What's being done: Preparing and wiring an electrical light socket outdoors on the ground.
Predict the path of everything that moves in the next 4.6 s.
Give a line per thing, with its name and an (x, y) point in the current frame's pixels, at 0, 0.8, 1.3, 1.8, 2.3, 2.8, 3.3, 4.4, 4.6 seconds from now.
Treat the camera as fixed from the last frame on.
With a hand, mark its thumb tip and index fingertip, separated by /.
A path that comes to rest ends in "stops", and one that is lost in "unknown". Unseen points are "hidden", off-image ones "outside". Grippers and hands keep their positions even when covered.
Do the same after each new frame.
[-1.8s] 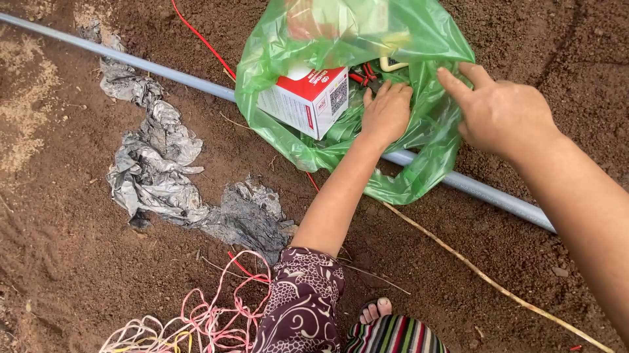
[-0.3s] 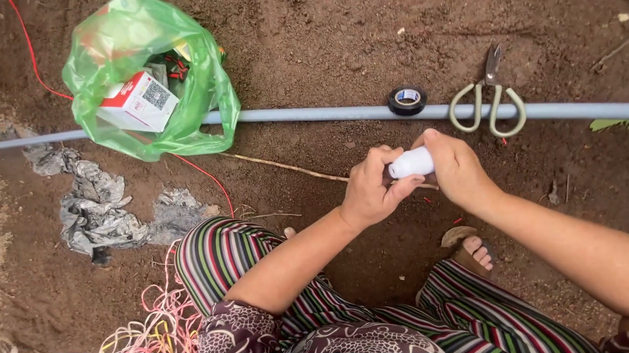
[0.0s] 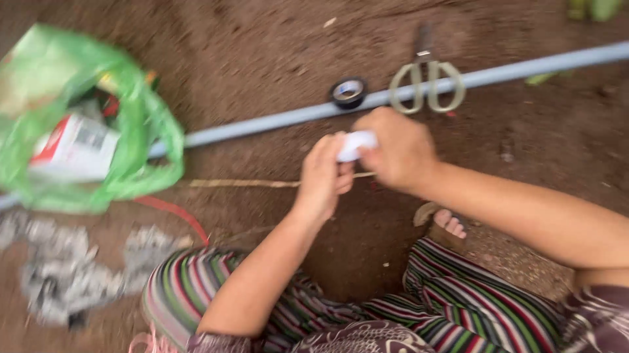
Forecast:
white light socket body: (360, 144) (375, 131) (372, 139) (372, 143) (366, 142) (369, 165) (379, 173) (376, 168) (380, 162)
white socket cap: (343, 149) (348, 127) (345, 135) (347, 138) (342, 137) (349, 164) (357, 178) (341, 173) (336, 170)
left hand: (337, 135)/(344, 147) (342, 127)/(351, 123) (342, 126)/(354, 124) (346, 135)/(361, 125) (341, 131)/(356, 122) (352, 146)/(365, 148) (359, 161)/(371, 172) (341, 156)/(358, 151) (342, 159)/(353, 146)
right hand: (360, 153)/(356, 126) (402, 148)/(403, 123) (393, 158)/(395, 122) (384, 167)/(387, 121) (381, 159)/(381, 124) (377, 182)/(372, 155) (378, 208)/(388, 141) (384, 187)/(379, 153) (384, 187)/(380, 155)

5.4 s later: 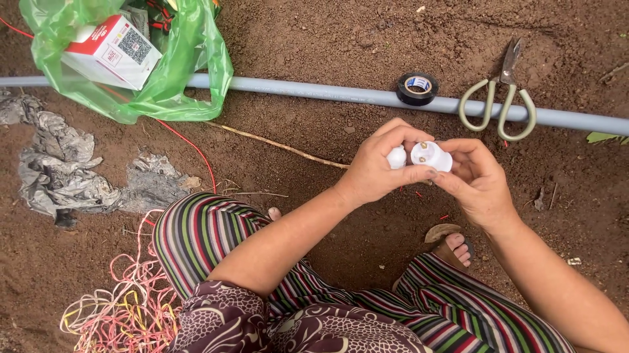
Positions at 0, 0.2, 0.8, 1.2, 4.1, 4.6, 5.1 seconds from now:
white light socket body: (431, 157) (429, 160) (444, 173) (453, 183) hidden hidden (421, 137)
left hand: (432, 171)/(430, 140) (434, 178)/(434, 143) (427, 154)/(420, 141) (290, 163)/(295, 140) unknown
right hand: (435, 179)/(443, 149) (433, 180)/(440, 148) (424, 191)/(431, 158) (430, 185)/(430, 169) unknown

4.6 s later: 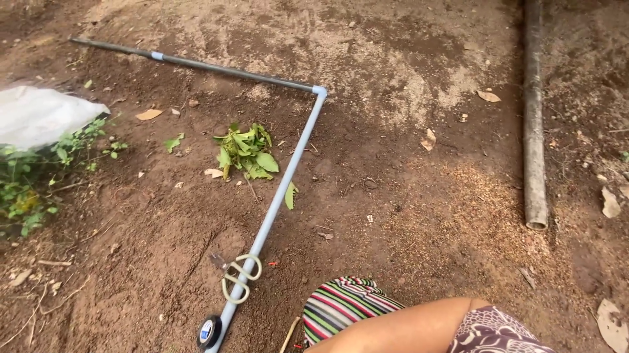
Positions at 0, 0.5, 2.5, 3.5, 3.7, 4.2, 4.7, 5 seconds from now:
black electrical tape roll: (208, 331) (208, 331) (208, 331) (208, 331) outside outside outside outside

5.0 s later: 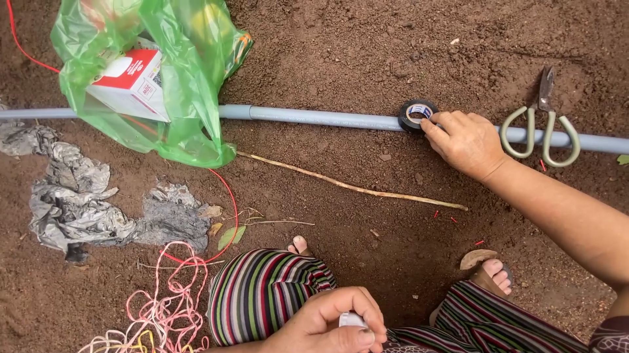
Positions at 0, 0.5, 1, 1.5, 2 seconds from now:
white light socket body: hidden hidden (461, 125) (438, 91) (421, 106)
white socket cap: (353, 322) (356, 329) (355, 332) stops
left hand: (370, 336)/(375, 335) (375, 344)/(377, 340) (373, 347)/(376, 344) (371, 349)/(374, 346) (367, 348)/(372, 346)
right hand: (429, 128)/(427, 117) (428, 128)/(435, 126) (446, 109)/(446, 93) (430, 103)/(439, 78) (420, 110)/(425, 98)

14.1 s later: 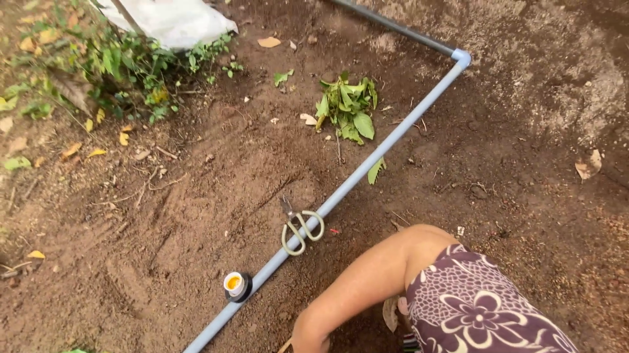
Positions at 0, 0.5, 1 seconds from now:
right hand: (324, 343)/(322, 340) (355, 351)/(353, 337) outside/(350, 351)

